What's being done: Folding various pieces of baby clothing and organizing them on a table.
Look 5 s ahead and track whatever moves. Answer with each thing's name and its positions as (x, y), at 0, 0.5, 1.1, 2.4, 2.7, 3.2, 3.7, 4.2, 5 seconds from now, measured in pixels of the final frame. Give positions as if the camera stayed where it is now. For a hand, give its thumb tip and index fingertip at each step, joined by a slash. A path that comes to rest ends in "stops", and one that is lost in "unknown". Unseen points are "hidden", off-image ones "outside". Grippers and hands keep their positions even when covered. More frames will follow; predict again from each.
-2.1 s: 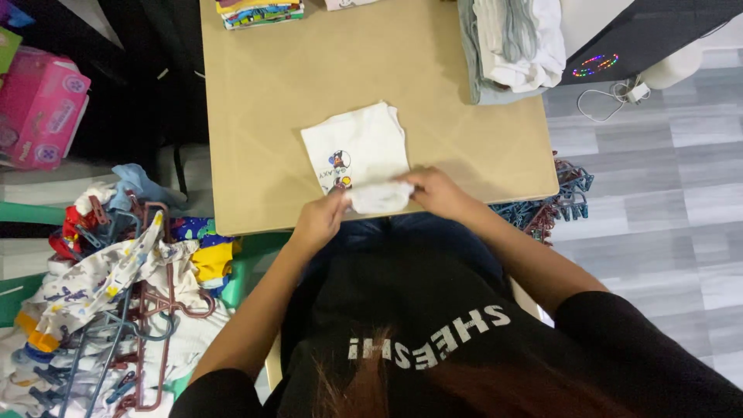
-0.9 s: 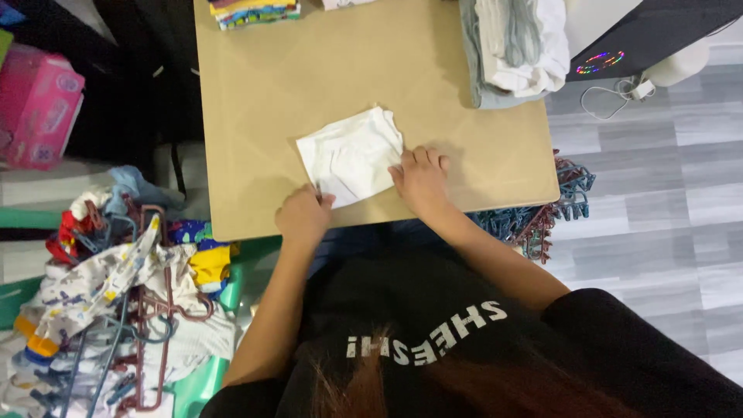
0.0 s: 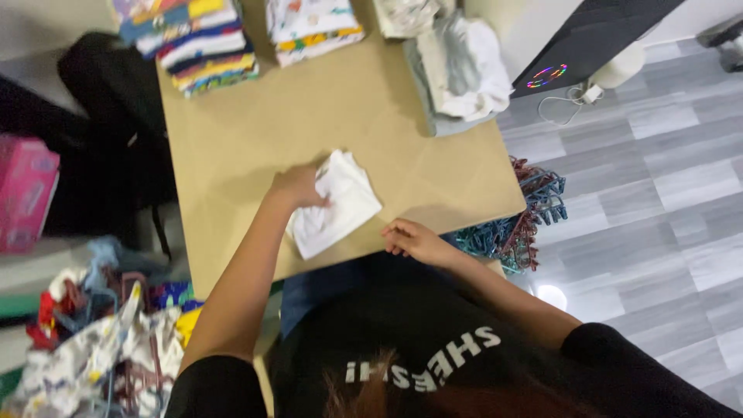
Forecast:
white baby shirt with small print: (334, 206) (476, 135) (469, 80) (455, 56) stops
dinosaur-print baby pants with orange cuffs: (81, 348) (81, 348) (81, 348) (81, 348) (81, 348) (81, 348) (92, 363) (81, 360) (322, 171)
left hand: (328, 209)/(313, 181) (488, 135)/(479, 100) (475, 62)/(466, 48) (350, 106)/(332, 84) (229, 200)/(205, 187) (144, 336)/(143, 321) outside outside (126, 157)/(134, 168)
right hand: (390, 236)/(384, 236) (539, 142)/(546, 132) (496, 60)/(497, 31) (363, 143)/(358, 98) (256, 242)/(219, 213) (182, 371)/(118, 354) (178, 348)/(134, 346) (169, 336)/(165, 330) (371, 109)/(371, 107)

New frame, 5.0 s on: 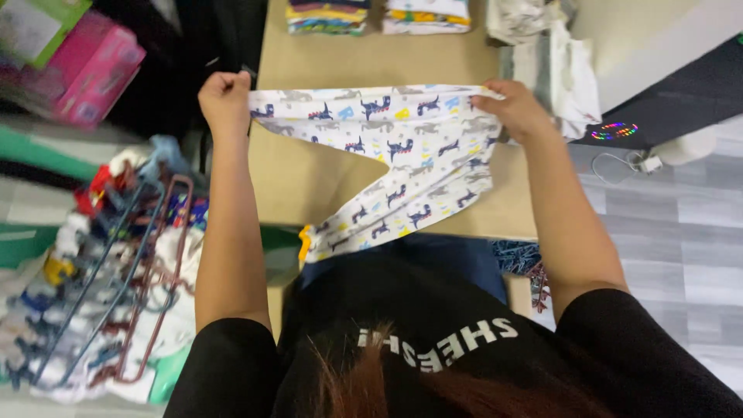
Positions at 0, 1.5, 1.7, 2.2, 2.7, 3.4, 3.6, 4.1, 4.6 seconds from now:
dinosaur-print baby pants with orange cuffs: (401, 145) (421, 157) (418, 135) (420, 133) (403, 138) (380, 149) (384, 132) (400, 134) (397, 135)
left hand: (240, 69)/(241, 82) (291, 150)/(294, 146) (335, 53)/(338, 43) (365, 51)/(366, 36) (334, 89)/(322, 78) (296, 122)/(280, 99) (295, 112)/(295, 87) (297, 130)/(312, 118) (330, 140)/(331, 135)
right hand: (473, 102)/(471, 101) (493, 195)/(491, 191) (500, 185)/(501, 164) (510, 160)/(524, 148) (484, 165)/(503, 168) (461, 165)/(482, 154) (474, 153)/(480, 142) (514, 166)/(503, 154) (492, 152)/(495, 155)

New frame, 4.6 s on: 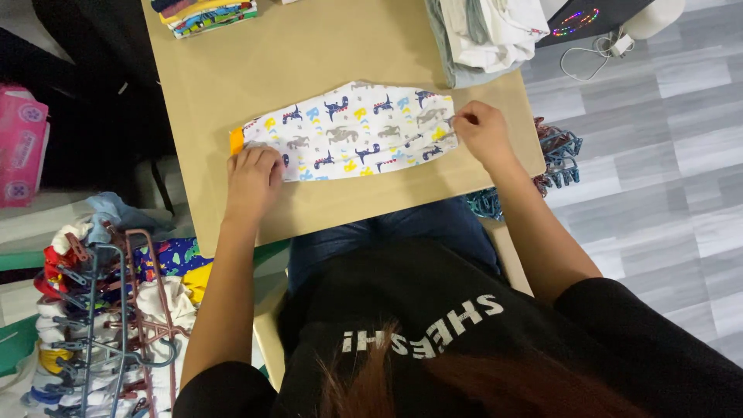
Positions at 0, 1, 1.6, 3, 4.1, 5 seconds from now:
dinosaur-print baby pants with orange cuffs: (348, 135) (349, 135) (344, 135) (383, 124) (360, 72) outside
left hand: (280, 163)/(279, 158) (374, 172)/(376, 164) (401, 171)/(396, 127) (389, 154)/(376, 118) (346, 84)/(335, 57) outside
right hand: (454, 118)/(459, 120) (456, 127)/(459, 130) (444, 118)/(461, 78) (444, 118)/(457, 106) (380, 97)/(396, 60) outside

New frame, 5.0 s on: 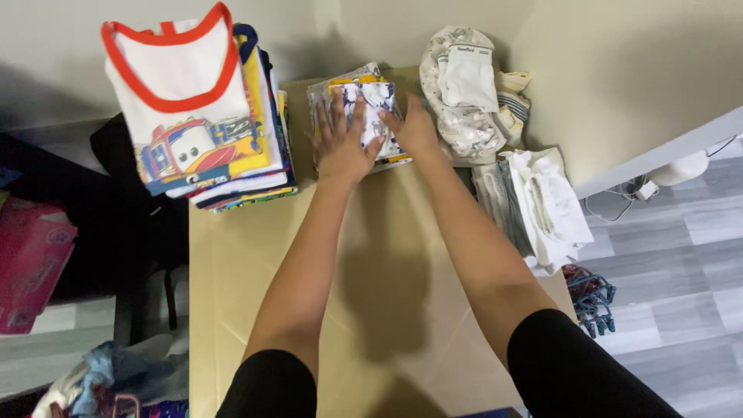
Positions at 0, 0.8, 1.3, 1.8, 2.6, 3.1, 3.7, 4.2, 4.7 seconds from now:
dinosaur-print baby pants with orange cuffs: (366, 116) (374, 84) stops
maroon plastic clip hanger: (125, 406) (125, 406) (125, 406) (125, 406) outside outside (240, 273) (363, 264) (383, 248)
bunch of white and blue baby clothes: (116, 377) (116, 377) (116, 377) (116, 377) outside outside (297, 364) (394, 393) (420, 406)
left hand: (383, 139)/(363, 95) outside outside outside outside outside (315, 266)/(306, 248) (353, 304)/(321, 276) (315, 282)/(300, 273)
right hand: (383, 111)/(406, 89) (221, 413)/(197, 406) outside (207, 410)/outside outside/(199, 410) outside (378, 283)/(400, 263) (477, 299)/(473, 277) (556, 297)/(533, 253)

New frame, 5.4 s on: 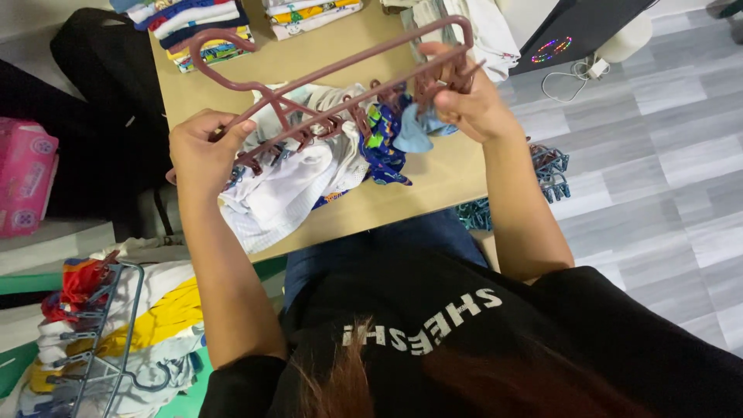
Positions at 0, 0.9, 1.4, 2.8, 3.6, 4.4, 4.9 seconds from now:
maroon plastic clip hanger: (319, 104) (322, 102) (323, 93) (336, 43) (361, 45) (353, 29) (358, 22)
bunch of white and blue baby clothes: (319, 160) (319, 160) (319, 160) (319, 160) (319, 160) (319, 160) (333, 168)
left hand: (252, 126)/(241, 123) (254, 131)/(247, 130) (251, 120)/(238, 122) (242, 111)/(248, 118) (257, 113)/(263, 117) (262, 102)/(286, 118) (344, 143)/(333, 133)
right hand: (447, 91)/(434, 56) (407, 104)/(391, 81) (399, 92)/(384, 94) (380, 106)/(373, 94) (345, 135)/(355, 103) (344, 109)/(368, 41) (344, 97)/(395, 25)

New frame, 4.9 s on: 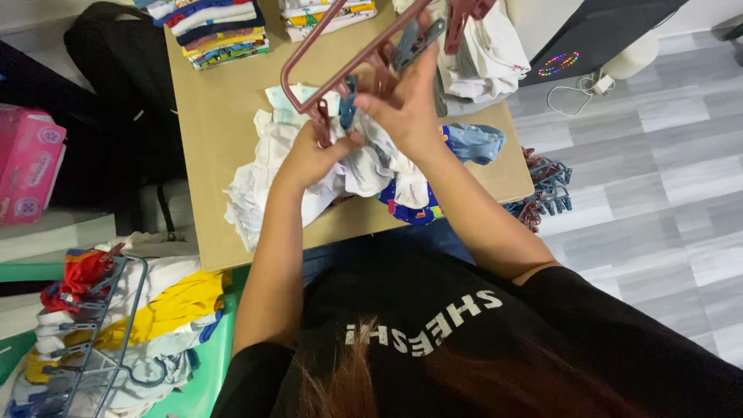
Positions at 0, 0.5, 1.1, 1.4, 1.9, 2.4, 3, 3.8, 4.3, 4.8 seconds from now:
maroon plastic clip hanger: (383, 23) (429, 28) (603, 46) (706, 166) (573, 201) (562, 174) hidden hidden hidden hidden
bunch of white and blue baby clothes: (348, 165) (350, 167) (356, 167) (373, 155) (373, 155) (359, 141) (70, 250) (64, 378) (59, 396) (73, 366)
left hand: (358, 142)/(347, 133) (376, 148)/(361, 147) (401, 157)/(394, 136) (489, 177)/(496, 154) (520, 209)/(537, 187) (366, 132)/(350, 110) (49, 283)/(11, 280) (114, 347)/(43, 354) (105, 362)/(46, 401) outside/(56, 416)
right hand: (364, 96)/(418, 29) (376, 116)/(434, 61) (490, 100)/(578, 80) (614, 170)/(657, 172) (533, 209)/(553, 202) (382, 176)/(394, 145) (156, 264)/(142, 244) (113, 327)/(73, 298) (48, 307)/(50, 317) (43, 261)/(35, 272)

